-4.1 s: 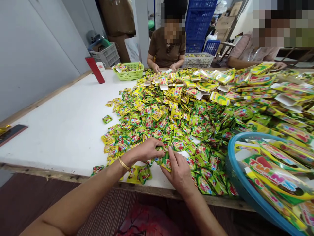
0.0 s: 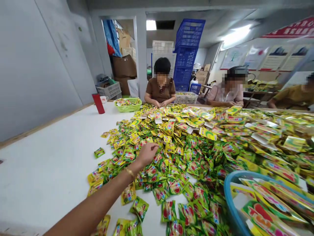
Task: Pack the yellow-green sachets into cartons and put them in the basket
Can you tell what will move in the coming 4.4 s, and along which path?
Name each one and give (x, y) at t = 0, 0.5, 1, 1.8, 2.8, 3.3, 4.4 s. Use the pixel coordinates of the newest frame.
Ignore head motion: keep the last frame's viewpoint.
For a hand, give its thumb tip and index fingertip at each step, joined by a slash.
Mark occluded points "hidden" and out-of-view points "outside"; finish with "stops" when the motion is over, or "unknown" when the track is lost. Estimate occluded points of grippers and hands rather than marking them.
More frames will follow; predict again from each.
yellow-green carton: (170, 125) (171, 124) (171, 145) (169, 212) (168, 219) (168, 216) (171, 222)
yellow-green sachet: hidden hidden hidden (129, 199) (153, 184) (160, 197) hidden
left hand: (158, 148)/(161, 147) (173, 130)/(169, 124) (153, 178)/(156, 170) (128, 190)/(127, 200) (154, 195)/(154, 202) (163, 200)/(164, 192) (168, 206)/(170, 203)

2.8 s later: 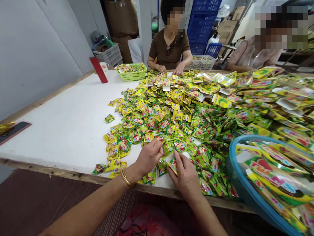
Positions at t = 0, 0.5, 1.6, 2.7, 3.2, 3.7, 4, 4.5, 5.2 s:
yellow-green carton: (173, 166) (174, 164) (176, 167) (185, 167) outside hidden hidden hidden hidden
yellow-green carton: (166, 85) (166, 85) (166, 85) (166, 85) (166, 85) (166, 85) (166, 85) (167, 88) (166, 157)
yellow-green sachet: (160, 142) (166, 152) hidden hidden hidden hidden hidden hidden hidden
left hand: (161, 150)/(161, 155) (169, 154)/(170, 149) (173, 158)/(175, 156) (180, 160)/(186, 148) (178, 149)/(178, 147) (162, 107)/(164, 106) (166, 89)/(164, 90) (164, 89)/(165, 92) (146, 146)/(147, 141)
right hand: (169, 166)/(174, 150) (169, 166)/(174, 151) (170, 169)/(180, 153) (169, 167)/(181, 150) (299, 157)/outside (214, 160)/(221, 145) (184, 147)/(179, 142) (188, 145)/(188, 135) (167, 161)/(168, 151)

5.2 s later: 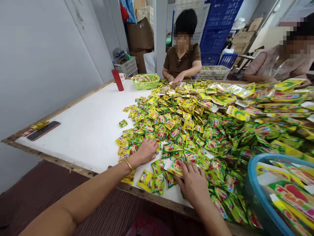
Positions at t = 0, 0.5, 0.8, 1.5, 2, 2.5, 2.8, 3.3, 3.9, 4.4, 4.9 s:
yellow-green carton: (176, 168) (172, 167) (173, 170) (176, 170) (177, 167) (177, 171) (193, 170) (296, 183) hidden hidden hidden
yellow-green carton: (208, 106) (208, 106) (208, 106) (208, 106) (208, 106) (208, 106) (208, 106) (208, 106) (208, 106) (211, 105) (206, 144)
yellow-green sachet: (157, 147) (154, 154) (167, 150) (174, 159) hidden hidden hidden hidden hidden hidden hidden
left hand: (155, 154)/(157, 149) (158, 148)/(158, 150) (170, 150)/(172, 148) (176, 160)/(175, 165) (173, 158)/(176, 157) (181, 162)/(182, 166) (193, 164)/(188, 161) (192, 166)/(188, 170) (183, 138)/(185, 141) (210, 106)/(213, 106) (205, 141)/(208, 140)
right hand: (177, 172)/(178, 161) (175, 173)/(172, 158) (171, 173)/(173, 158) (171, 171)/(179, 154) (173, 169)/(181, 153) (173, 172)/(180, 154) (186, 173)/(195, 154) (273, 173)/(289, 166) (243, 164)/(251, 148) (199, 155)/(193, 150) (198, 154)/(201, 143)

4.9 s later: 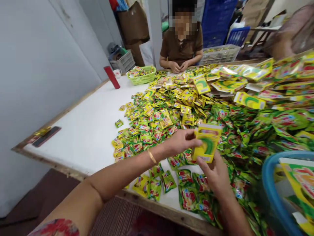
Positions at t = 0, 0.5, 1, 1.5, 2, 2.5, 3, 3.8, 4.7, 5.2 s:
yellow-green carton: (206, 143) (184, 174) (179, 177) (169, 179) (172, 178) (171, 180) (168, 178) (168, 178) (173, 178) (169, 180)
yellow-green sachet: hidden (156, 164) (142, 178) (157, 155) (167, 161) hidden hidden hidden hidden hidden
left hand: (205, 141)/(209, 139) (156, 167)/(156, 160) (147, 183)/(145, 183) (158, 150)/(158, 149) (171, 163)/(170, 158) (165, 165)/(158, 171) (161, 162)/(162, 165) (170, 165)/(169, 163) (173, 163)/(182, 161) (171, 169)/(171, 171)
right hand: (196, 155)/(201, 141) (195, 184)/(192, 170) (180, 181)/(174, 163) (168, 178)/(171, 159) (168, 176)/(179, 161) (166, 177)/(175, 162) (164, 178)/(173, 161) (163, 178)/(173, 160) (167, 177)/(183, 159) (163, 180)/(177, 162)

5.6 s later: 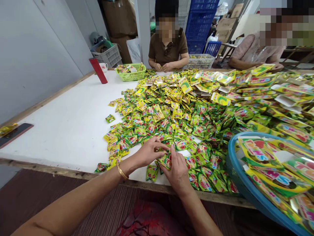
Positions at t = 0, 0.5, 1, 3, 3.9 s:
left hand: (164, 153)/(167, 149) (169, 155)/(168, 162) (166, 152)/(169, 154) (127, 163)/(129, 154) (102, 162)/(109, 152)
right hand: (161, 161)/(172, 145) (165, 159)/(174, 144) (166, 159)/(178, 143) (276, 227)/(269, 188) (152, 208)/(145, 191)

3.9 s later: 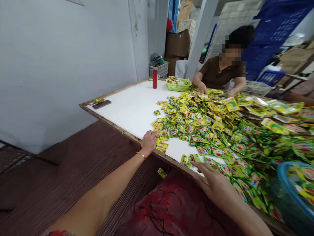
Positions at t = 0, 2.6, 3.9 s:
yellow-green carton: (162, 172) (135, 166) (211, 147)
left hand: (154, 137)/(158, 133) (110, 164)/(113, 164) (157, 140)/(156, 138)
right hand: (195, 173)/(189, 163) (126, 167)/(131, 161) (206, 143)/(216, 132)

